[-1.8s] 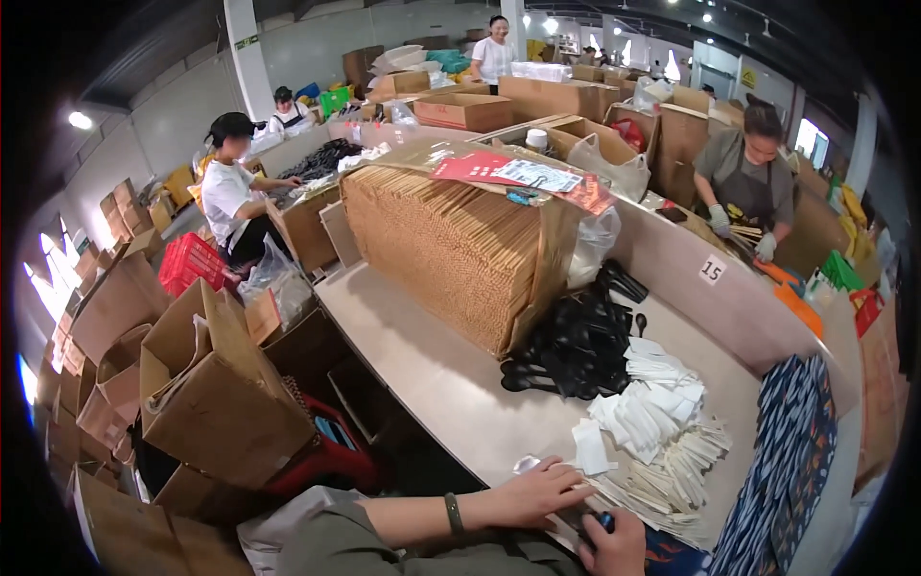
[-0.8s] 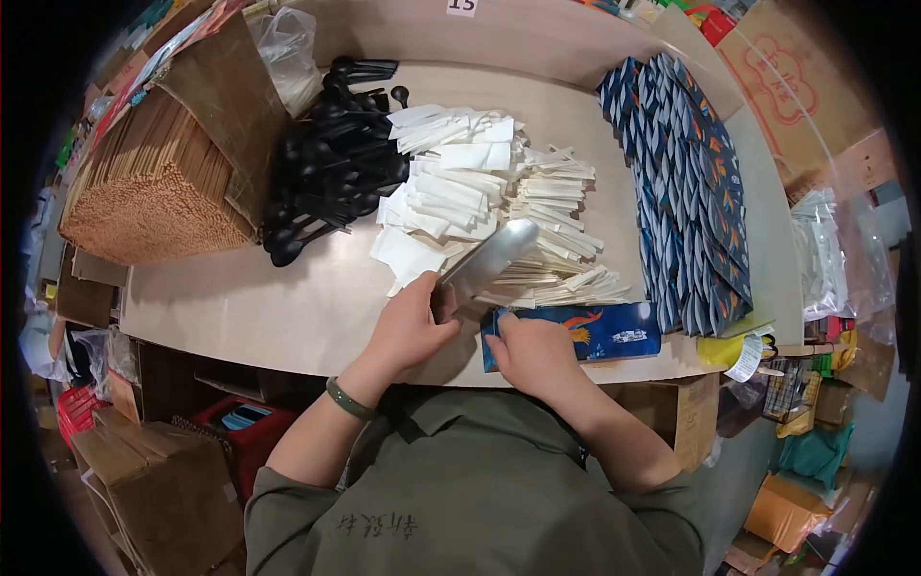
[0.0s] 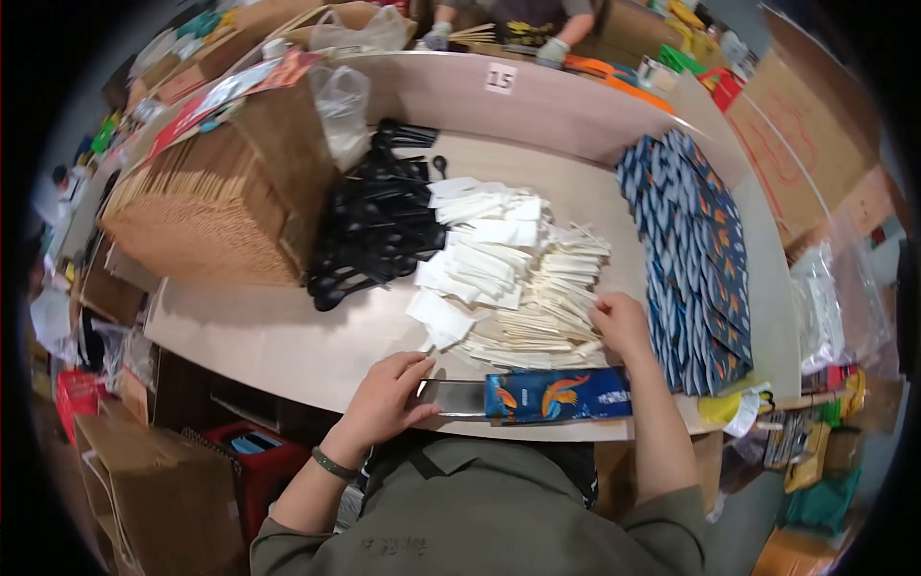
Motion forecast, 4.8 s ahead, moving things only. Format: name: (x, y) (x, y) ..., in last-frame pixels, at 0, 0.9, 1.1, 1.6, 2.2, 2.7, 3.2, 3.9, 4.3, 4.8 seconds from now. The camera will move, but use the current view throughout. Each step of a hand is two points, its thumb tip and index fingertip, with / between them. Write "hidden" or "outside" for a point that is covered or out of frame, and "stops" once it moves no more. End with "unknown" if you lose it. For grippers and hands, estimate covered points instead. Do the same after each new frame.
metal loading scoop: (453, 399) (417, 390) stops
black plastic spoon: hidden hidden hidden hidden (374, 300) (450, 399) (419, 395) (419, 395) (419, 395) hidden
wooden chopsticks: hidden hidden hidden hidden hidden hidden hidden (244, 262) (423, 381) hidden
white napkin with wrapped toothpick: hidden (423, 365) (432, 393) (441, 388) (441, 388) (441, 388) (441, 388) (441, 388) (441, 388) hidden
left hand: (433, 409)/(432, 363) (371, 270)/(370, 266) (375, 273)/(375, 266) (370, 288)/(368, 279) (377, 305)/(377, 294) (443, 401)/(445, 392) (243, 168)/(238, 163) (233, 330)/(239, 323) (366, 378)/(370, 369) (468, 403)/(460, 364)
right hand: (593, 317)/(593, 315) (451, 369)/(458, 367) (464, 400)/(471, 397) (482, 400)/(484, 386) (487, 411)/(491, 397) (480, 417)/(486, 393) (484, 417)/(467, 403) (479, 416)/(461, 401) (484, 423)/(463, 405) (481, 419)/(480, 392)

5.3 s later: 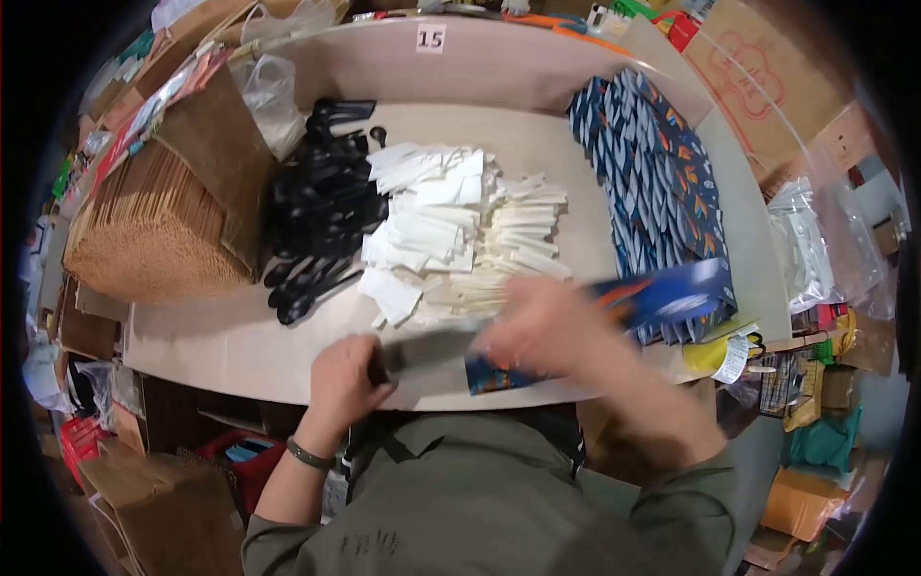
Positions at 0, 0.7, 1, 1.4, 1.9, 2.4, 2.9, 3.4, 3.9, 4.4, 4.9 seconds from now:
metal loading scoop: (429, 353) (431, 348) (421, 385) (393, 376) (393, 376) (393, 376) (393, 376) (393, 376) (374, 352) (349, 364) (349, 364)
blue printed pouch: (540, 369) (555, 356) (554, 355) (530, 357) (530, 357) (530, 357) (530, 357) (530, 357) (530, 366) (539, 357) (546, 357)
black plastic spoon: hidden hidden hidden hidden hidden hidden (314, 291) (328, 306) (369, 355) (385, 355) (401, 354)
white napkin with wrapped toothpick: hidden hidden hidden hidden hidden hidden (432, 247) (390, 370) (398, 351) (410, 350) (419, 348)
left hand: (391, 380)/(375, 357) (401, 387)/(390, 353) (393, 414)/(392, 363) (402, 229)/(389, 179) (401, 184)/(407, 168) (424, 332)/(432, 256) (326, 305)/(321, 287) (323, 320)/(318, 308) (355, 366)/(354, 349) (398, 378)/(410, 360) (186, 188)/(187, 189)
right hand: (504, 335)/(508, 331) (483, 368)/(502, 368) (471, 367)/(481, 369) (530, 255)/(536, 248) (516, 271)/(523, 262) (529, 262)/(534, 260) (453, 265)/(451, 262) (411, 384)/(418, 378) (427, 364)/(430, 343) (457, 393)/(437, 373) (453, 388)/(438, 370)

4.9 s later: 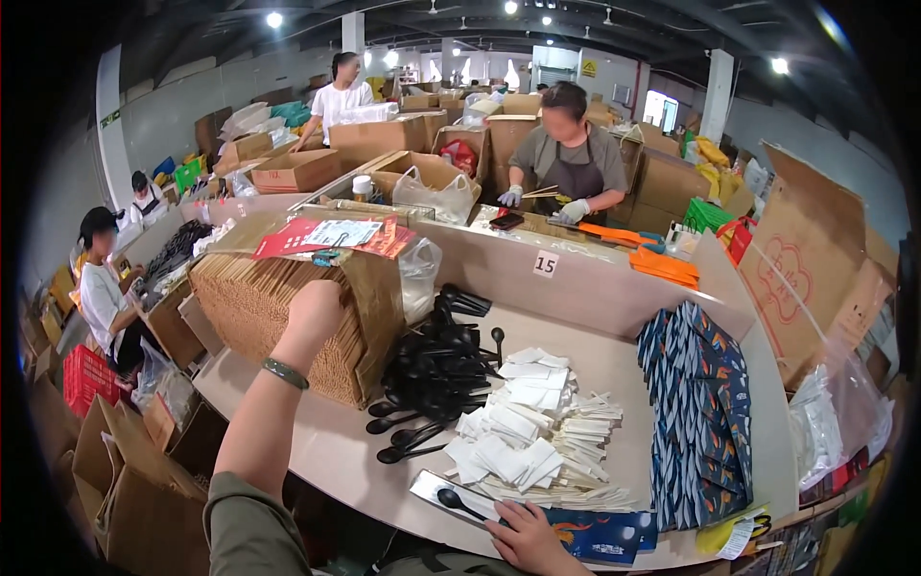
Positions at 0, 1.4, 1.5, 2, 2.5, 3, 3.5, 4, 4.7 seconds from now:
metal loading scoop: (460, 503) (456, 492) (461, 496) (449, 497) (509, 495) (499, 509) (485, 501) (464, 524) (454, 525)
blue printed pouch: (578, 534) (580, 533) (572, 525) (562, 514) (683, 475) (750, 414) (750, 414) (750, 414) hidden
blue printed pouch: hidden hidden hidden hidden (562, 526) (649, 439) (625, 450) stops
black plastic spoon: (460, 505) (487, 521) (489, 516) hidden hidden hidden hidden hidden hidden
left hand: (336, 304)/(335, 304) (475, 503)/(458, 480) (475, 498)/(450, 473) (514, 515)/(518, 499) (477, 521)/(465, 499) (479, 555)/(491, 528) (454, 530)/(453, 504) (456, 548)/(471, 505) (424, 502)/(416, 476)
right hand: (494, 542)/(488, 526) (504, 544)/(505, 520) (507, 541)/(509, 520) (515, 537)/(508, 513) (581, 497)/(602, 497) (550, 532)/(559, 510) (514, 528)/(535, 533) (485, 527)/(492, 526) (771, 387)/(762, 379)

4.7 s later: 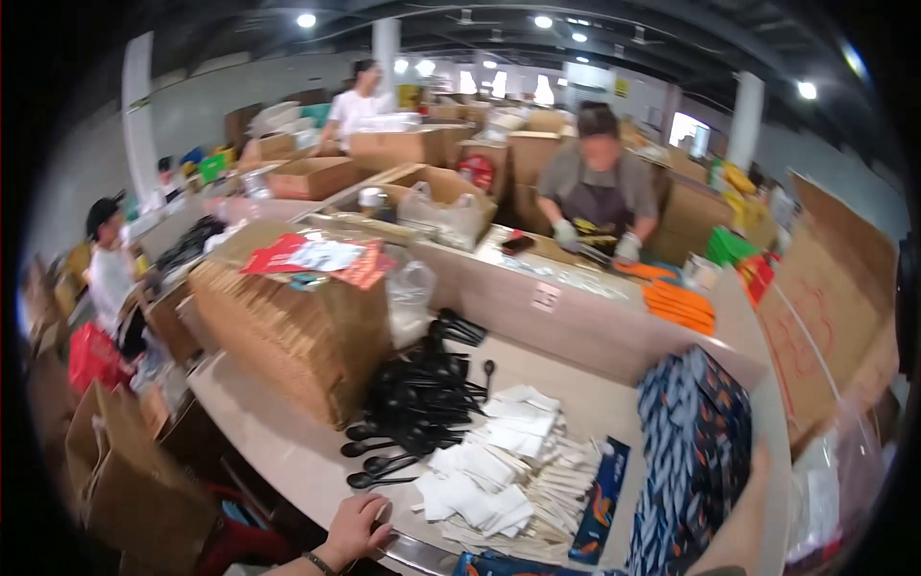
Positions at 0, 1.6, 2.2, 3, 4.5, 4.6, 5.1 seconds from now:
blue printed pouch: (602, 500) (602, 489) (674, 443) hidden hidden hidden hidden
black plastic spoon: hidden (372, 478) (372, 478) (372, 478) (388, 476) (388, 479) (437, 553)
left hand: (390, 528)/(384, 502) (377, 522)/(377, 504) (374, 521)/(375, 505) (385, 522)/(384, 504) (385, 483)/(388, 476) (383, 483)/(384, 477) (432, 550)/(429, 545)
right hand: (769, 423)/(760, 414) (583, 515)/(612, 487) (671, 443)/(672, 429) (589, 496)/(595, 488) (449, 563)/(456, 563) (435, 557)/(445, 556) outside/(486, 567)

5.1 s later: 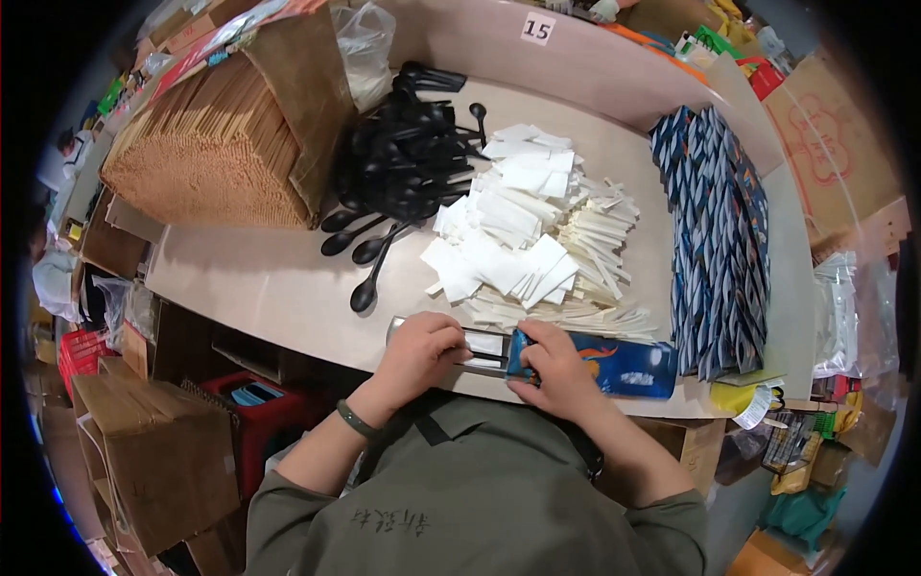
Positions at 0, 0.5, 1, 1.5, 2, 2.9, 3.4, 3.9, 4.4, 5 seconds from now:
metal loading scoop: (453, 346) (453, 346) (453, 346) (453, 346) (453, 346) (440, 363) (522, 362) (486, 333) (459, 370) (441, 352)
black plastic spoon: (472, 356) (442, 346) (442, 346) (442, 346) hidden hidden hidden hidden hidden hidden
wooden chopsticks: hidden hidden hidden (406, 308) (460, 350) hidden hidden hidden hidden hidden
left hand: (464, 353)/(460, 347) (256, 126)/(253, 122) (241, 123)/(243, 117) (353, 325)/(358, 322) (441, 346)/(436, 330) (424, 362)/(433, 333) (489, 419)/(490, 383) (446, 375)/(435, 342) (422, 391)/(439, 343) (373, 306)/(369, 287)
right hand: (515, 384)/(530, 365) (487, 380)/(472, 357) (495, 382)/(479, 362) (494, 383)/(477, 360) (482, 387)/(474, 358) (470, 385)/(465, 371) (578, 385)/(593, 353) (519, 376)/(538, 374) (495, 363)/(504, 364) (567, 263)/(575, 262)

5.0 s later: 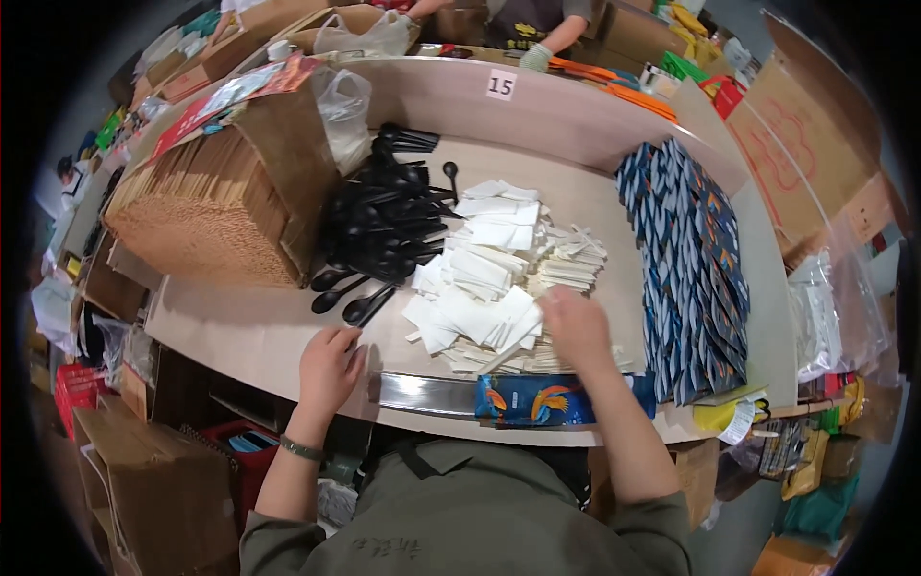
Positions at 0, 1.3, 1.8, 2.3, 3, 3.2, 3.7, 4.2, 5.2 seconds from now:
metal loading scoop: (427, 395) (427, 395) (427, 395) (427, 395) (427, 395) (427, 395) (438, 378) (424, 370) (552, 405)
blue printed pouch: (557, 400) (568, 403) (564, 406) (558, 393) (557, 403) (559, 403) (561, 399) (565, 391) (599, 385)
black plastic spoon: (360, 324) (406, 377) (414, 385) (421, 392) (421, 392) (421, 392) (452, 394) hidden hidden
wooden chopsticks: hidden hidden hidden hidden (349, 355) (412, 381) (448, 371) hidden hidden
left hand: (362, 354)/(358, 336) (400, 381)/(398, 380) (444, 389)/(438, 378) (272, 172)/(261, 180) (299, 356)/(305, 353) (345, 377)/(351, 369) (436, 374)/(413, 358) (487, 384)/(495, 365) (512, 452)/(519, 429)
right hand: (539, 305)/(547, 303) (451, 416)/(460, 385) (479, 424)/(470, 402) (481, 413)/(466, 393) (476, 421)/(459, 403) (479, 419)/(463, 400) (482, 422)/(485, 395) (492, 419)/(488, 394) (530, 407)/(531, 389)

